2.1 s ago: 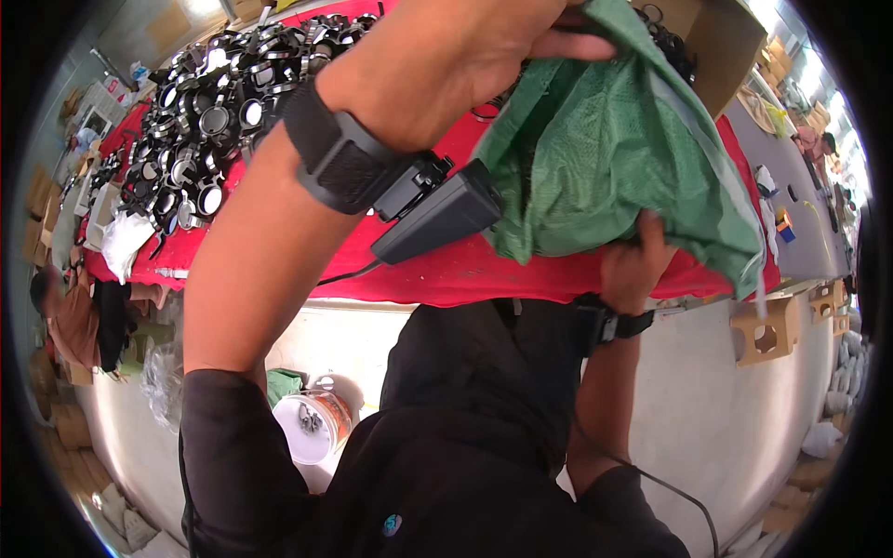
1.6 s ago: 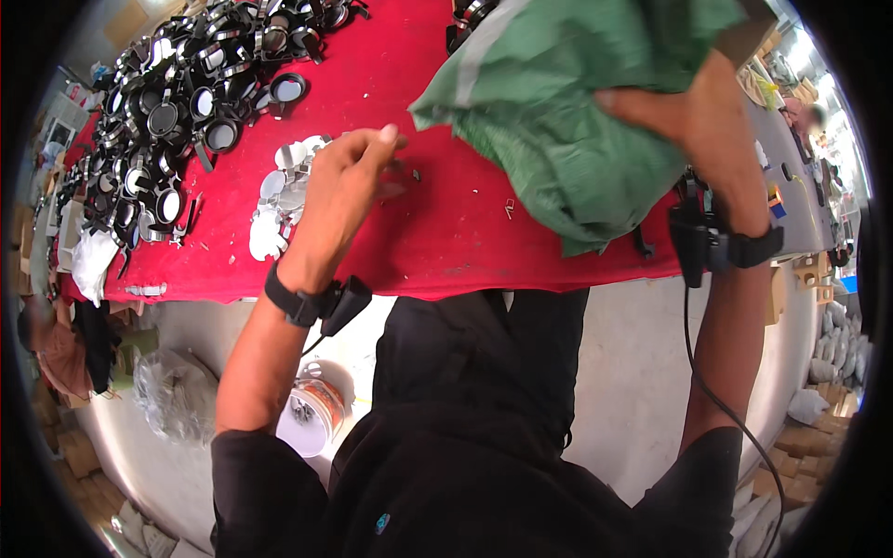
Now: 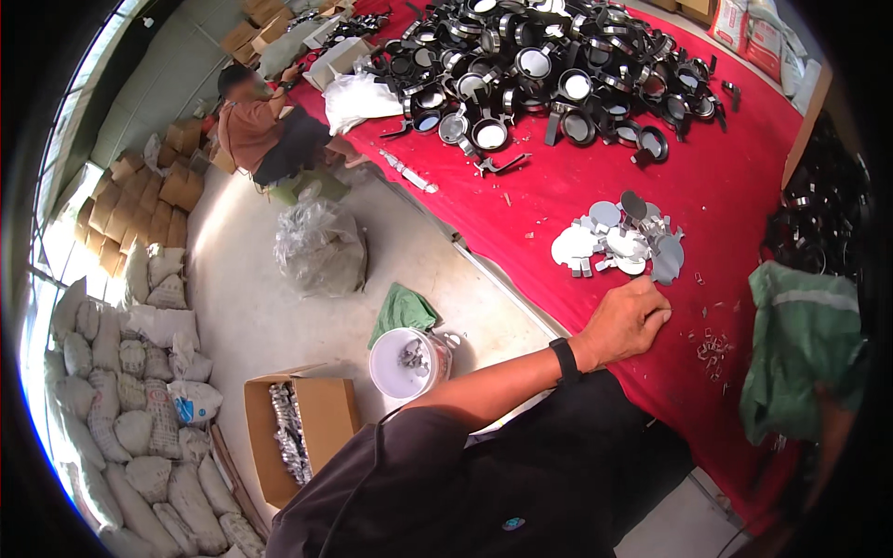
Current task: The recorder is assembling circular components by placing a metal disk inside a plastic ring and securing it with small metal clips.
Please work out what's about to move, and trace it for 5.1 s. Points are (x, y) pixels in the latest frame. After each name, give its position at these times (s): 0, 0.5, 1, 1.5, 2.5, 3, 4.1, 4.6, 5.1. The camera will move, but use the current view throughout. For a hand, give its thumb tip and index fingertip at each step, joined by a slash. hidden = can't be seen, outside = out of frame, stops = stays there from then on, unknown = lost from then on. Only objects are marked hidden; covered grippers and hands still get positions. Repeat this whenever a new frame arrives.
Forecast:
green woven sack of clips: hidden (809, 360) (774, 375) (773, 391) (820, 405) (821, 412) (767, 313) (734, 286) (719, 292)
left hand: (665, 314)/(665, 309) (653, 307)/(654, 304) (652, 305)/(653, 302) (651, 305)/(651, 302) (649, 303)/(649, 299) (714, 400)/(729, 348) (782, 340)/(801, 311) (739, 297)/(713, 280) (773, 310)/(687, 287)

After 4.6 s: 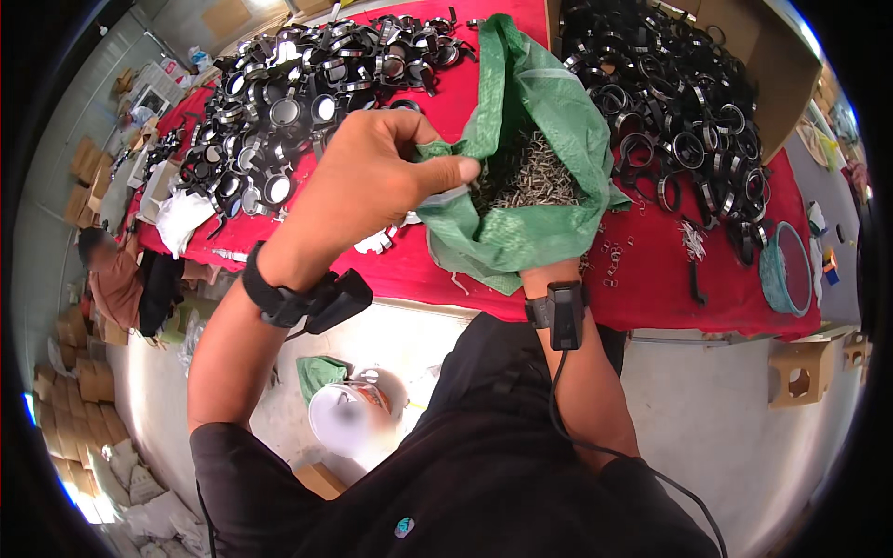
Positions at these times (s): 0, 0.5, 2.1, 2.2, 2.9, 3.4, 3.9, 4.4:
green woven sack of clips: (523, 167) (512, 182) (347, 355) (349, 354) (357, 355) stops
left hand: (471, 167)/(443, 173) (498, 148)/(426, 195) (350, 365)/(342, 369) (352, 368)/(342, 371) (408, 368)/(413, 357) (402, 289)/(399, 283) (419, 244)/(397, 193) (495, 239)/(495, 193)
right hand: (578, 175)/(551, 145) (566, 178)/(533, 146) (386, 288)/(388, 274) (386, 288)/(387, 273) (387, 280)/(389, 274) (562, 239)/(568, 245) (642, 263)/(644, 273) (614, 272)/(625, 260)

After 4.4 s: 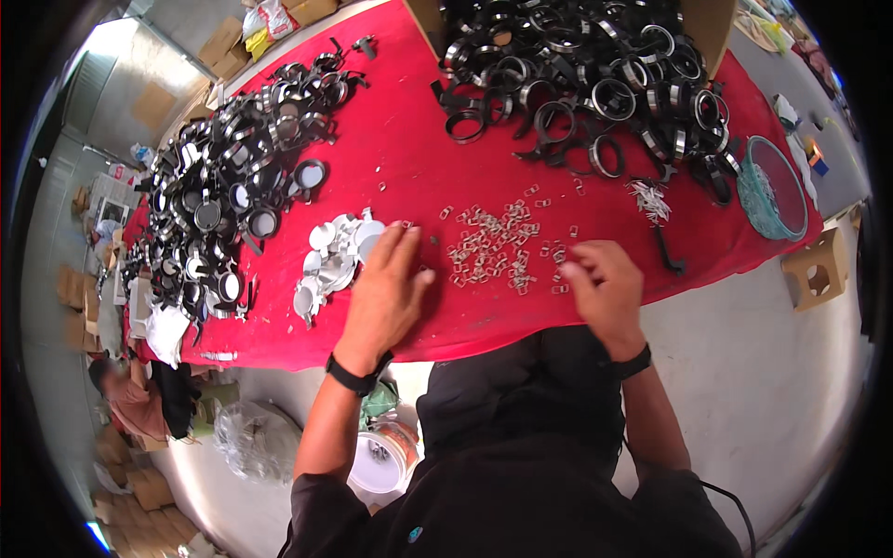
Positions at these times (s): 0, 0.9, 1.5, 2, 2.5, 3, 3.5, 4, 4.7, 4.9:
black plastic ring with handle: (554, 124) (554, 124) (554, 124) (554, 124) (554, 124) (554, 124) (507, 117) (422, 233) stops
bunch of small metal clips: (495, 244) (548, 248) (520, 246) (543, 244) (591, 220) (578, 233) (582, 229) (595, 232) stops
left hand: (428, 277)/(412, 230) (496, 276)/(504, 232) (428, 278)/(429, 260) (418, 270)/(419, 231) (375, 210)/(383, 182) (482, 206)/(480, 183) (477, 112)/(481, 116) (422, 290)/(428, 294) (377, 265)/(369, 238) (376, 261)/(360, 241)
right hand: (566, 269)/(575, 252) (599, 249)/(598, 220) (607, 237)/(607, 214) (458, 287)/(449, 253) (570, 258)/(573, 227) (577, 192)/(580, 165) (589, 228)/(593, 208) (427, 280)/(445, 270) (434, 292)/(452, 286) (459, 266)/(458, 260)

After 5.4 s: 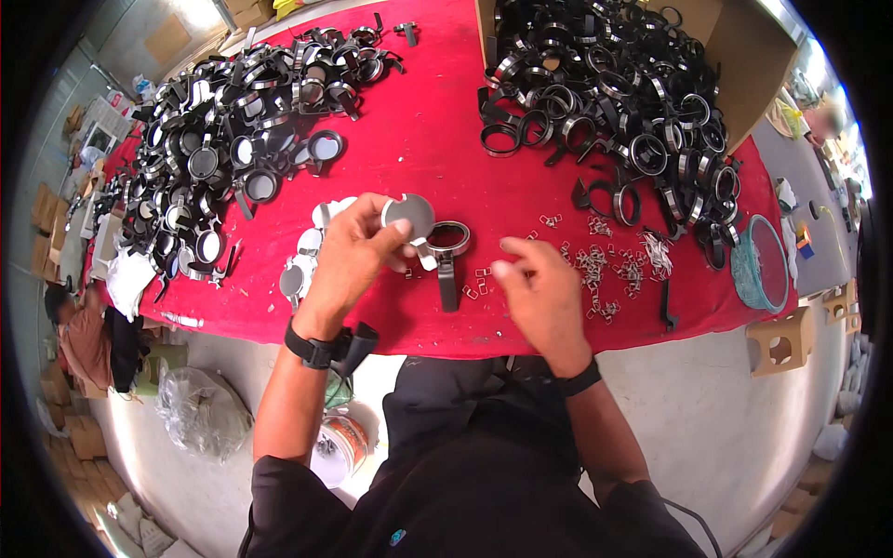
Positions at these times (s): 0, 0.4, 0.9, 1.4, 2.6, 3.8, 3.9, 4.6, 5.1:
black plastic ring with handle: (446, 239) (446, 239) (446, 239) (448, 249) (460, 255) (446, 247) (446, 247) (469, 242) (468, 241)
round metal disk with tab: (409, 219) (444, 229) (497, 226) (524, 250) (465, 253) (446, 239) (446, 239) (472, 233) (472, 233)
small wire spring clip: hidden hidden hidden hidden hidden (472, 289) (469, 284) (481, 254) (471, 253)
left hand: (406, 219)/(407, 216) (437, 229)/(440, 226) (388, 238)/(390, 218) (430, 272)/(434, 261) (461, 276)/(451, 250) (446, 298)/(441, 243) (447, 298)/(441, 242) (468, 289)/(467, 236) (468, 261)/(470, 235)
right hand: (501, 272)/(507, 245) (464, 278)/(472, 249) (512, 247)/(517, 232) (545, 269)/(541, 265) (474, 278)/(475, 270) (475, 277)/(469, 267) (475, 285)/(470, 279) (495, 263)/(490, 252) (488, 265)/(482, 254)

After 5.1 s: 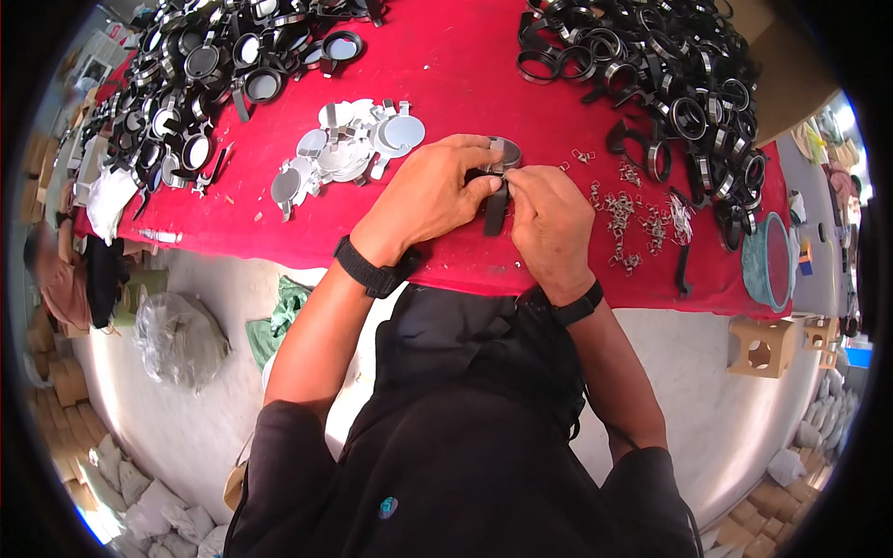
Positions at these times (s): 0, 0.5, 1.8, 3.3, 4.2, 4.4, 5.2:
thin metal pin: hidden hidden (673, 242) (606, 200) (496, 175) stops
left hand: (494, 181)/(498, 154) (495, 178)/(501, 150) (464, 175)/(484, 154) (471, 181)/(487, 159) (469, 180)/(487, 156) (472, 182)/(489, 158) (475, 186)/(491, 160)
right hand: (515, 189)/(511, 176) (510, 180)/(510, 171) (676, 255)/(677, 247) (610, 203)/(602, 191) (501, 175)/(493, 180) (497, 181)/(492, 188) (508, 192)/(506, 182)

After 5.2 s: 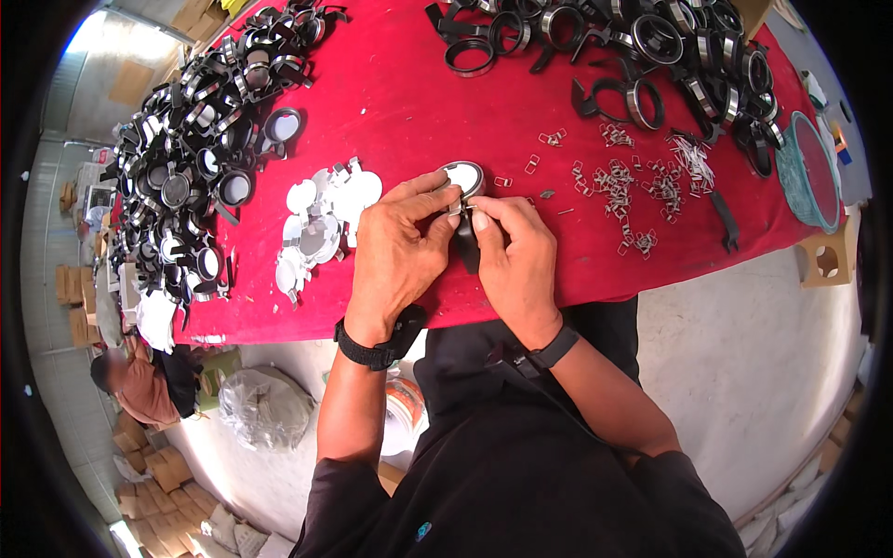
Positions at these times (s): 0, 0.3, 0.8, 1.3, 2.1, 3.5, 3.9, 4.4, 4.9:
round metal disk with tab: (460, 177) (462, 178) (459, 178) (461, 179) (465, 178) (472, 176) (478, 177) (466, 177) (456, 178)
flat black hand tool: (726, 222) (726, 222) (726, 222) (726, 222) (736, 217) (492, 220) (631, 236) (695, 204) (570, 239)
left hand: (447, 219)/(454, 186) (447, 217)/(455, 183) (441, 222)/(450, 189) (446, 217)/(451, 188) (481, 248)/(461, 187) (496, 235)/(470, 181) (478, 247)/(457, 169) (384, 250)/(446, 152) (480, 248)/(453, 184)
right hand: (480, 214)/(477, 202) (467, 230)/(465, 199) (477, 213)/(482, 213) (474, 240)/(465, 210) (716, 214)/(720, 191) (494, 226)/(501, 201) (616, 220)/(611, 200) (692, 202)/(681, 194) (541, 244)/(544, 221)

